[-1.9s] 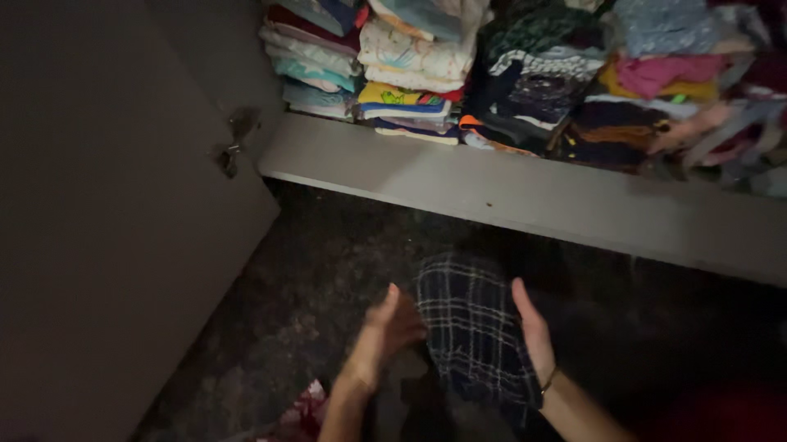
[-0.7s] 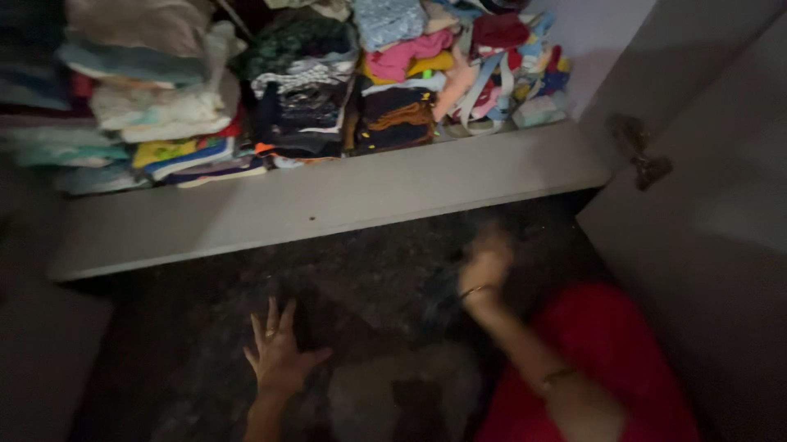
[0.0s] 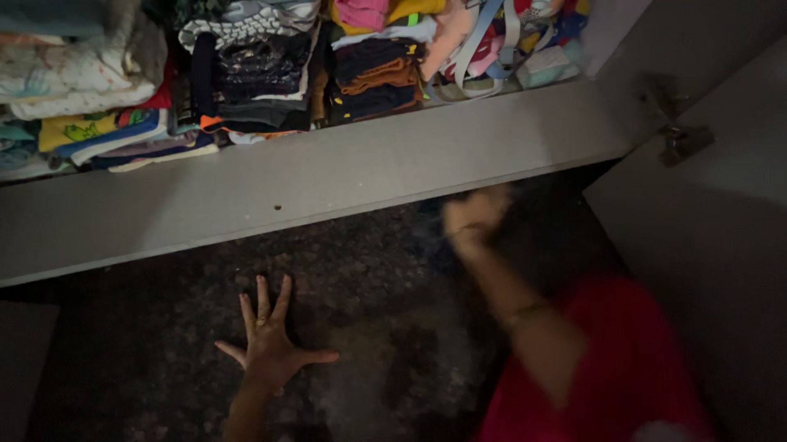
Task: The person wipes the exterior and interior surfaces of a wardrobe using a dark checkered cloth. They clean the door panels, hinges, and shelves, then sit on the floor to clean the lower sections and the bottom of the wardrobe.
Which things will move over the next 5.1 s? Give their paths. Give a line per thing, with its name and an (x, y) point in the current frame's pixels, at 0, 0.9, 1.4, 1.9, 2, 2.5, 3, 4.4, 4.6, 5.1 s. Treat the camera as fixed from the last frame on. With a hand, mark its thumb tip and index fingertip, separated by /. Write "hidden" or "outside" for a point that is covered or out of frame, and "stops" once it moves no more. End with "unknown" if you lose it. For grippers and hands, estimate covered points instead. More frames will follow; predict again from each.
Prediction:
dark checkered cloth: (438, 233) hidden hidden hidden hidden (198, 259) (164, 283) (166, 280) (264, 261) (329, 280)
left hand: (338, 357)/(287, 277) (340, 361)/(285, 274) (315, 346)/(244, 276) (208, 379)/(101, 363) (207, 380)/(101, 363) (200, 382)/(94, 364) (201, 383)/(98, 361) (198, 379)/(93, 359) (206, 379)/(107, 360) (193, 389)/(86, 383)
right hand: (463, 181)/(487, 168) (428, 191)/(412, 179) (316, 220)/(277, 219) (303, 221)/(295, 205) (250, 224)/(242, 216) (104, 251)/(99, 239) (114, 281)/(86, 273) (105, 281)/(92, 271) (236, 258)/(218, 244) (336, 307)/(318, 281)

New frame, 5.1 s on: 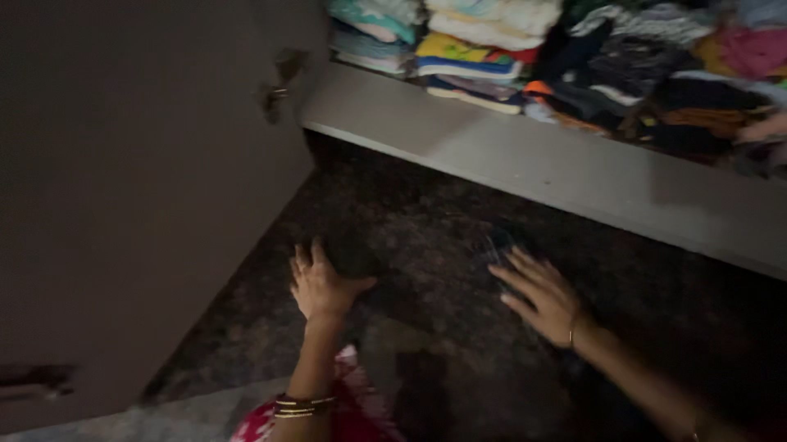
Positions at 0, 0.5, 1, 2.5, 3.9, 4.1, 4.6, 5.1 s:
dark checkered cloth: (514, 268) (358, 227) (425, 259) (672, 359) (639, 303) (545, 276) (360, 204) (330, 243)
left hand: (373, 283)/(313, 231) (348, 291)/(281, 240) (358, 284)/(337, 252) (518, 321)/(523, 273) (398, 316)/(335, 248) (409, 313)/(338, 245) (414, 312)/(339, 244) (348, 281)/(314, 271)
right hand: (507, 293)/(502, 263) (319, 186)/(324, 156) (393, 229)/(383, 201) (693, 335)/(718, 341) (618, 279)/(654, 251) (520, 259)/(538, 219) (344, 193)/(345, 155) (305, 248)/(307, 207)

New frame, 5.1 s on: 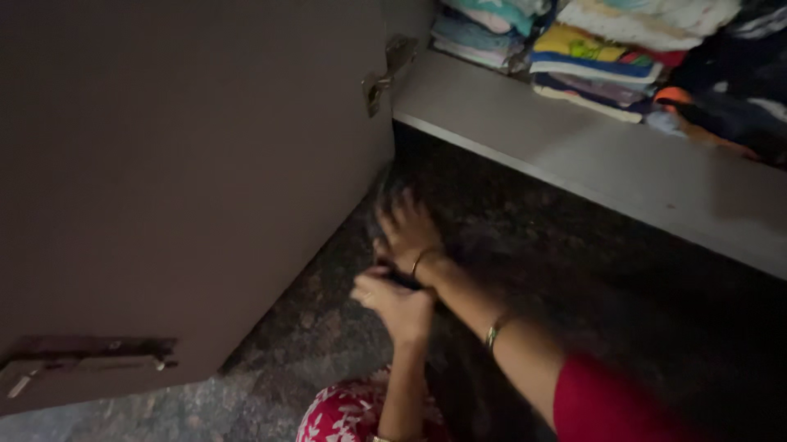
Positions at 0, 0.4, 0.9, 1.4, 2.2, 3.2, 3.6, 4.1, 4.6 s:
dark checkered cloth: (396, 239) (394, 332) (567, 305) (452, 211) outside (412, 250) (514, 338) (701, 415) outside
left hand: (417, 283)/(383, 269) (345, 279)/(329, 277) (421, 281)/(409, 259) (447, 255)/(420, 224) (456, 290)/(440, 259) (392, 243)/(365, 228) (419, 298)/(412, 281) (507, 379)/(494, 345) outside
right hand: (371, 242)/(375, 200) (375, 315)/(366, 319) (596, 288)/(597, 253) (424, 210)/(422, 172) outside (375, 269)/(361, 228) (490, 333)/(489, 322) (699, 366)/(660, 350) (366, 405)/(322, 394)

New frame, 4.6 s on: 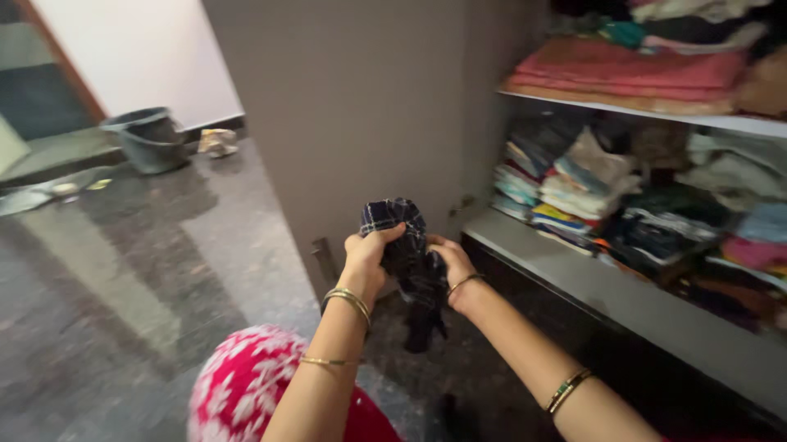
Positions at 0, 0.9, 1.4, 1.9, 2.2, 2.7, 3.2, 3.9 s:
dark checkered cloth: (409, 264) (204, 229) (225, 108) (240, 37) outside hidden hidden outside
wooden wardrobe door with white band: (350, 123) (341, 124) (332, 46) outside outside outside stops
left hand: (402, 224)/(396, 221) (181, 180)/(183, 182) (202, 60)/(209, 60) (267, 14)/(276, 10) outside unknown
right hand: (425, 246)/(416, 240) (233, 159)/(239, 156) (218, 35)/(231, 32) (242, 44)/(261, 43) outside unknown

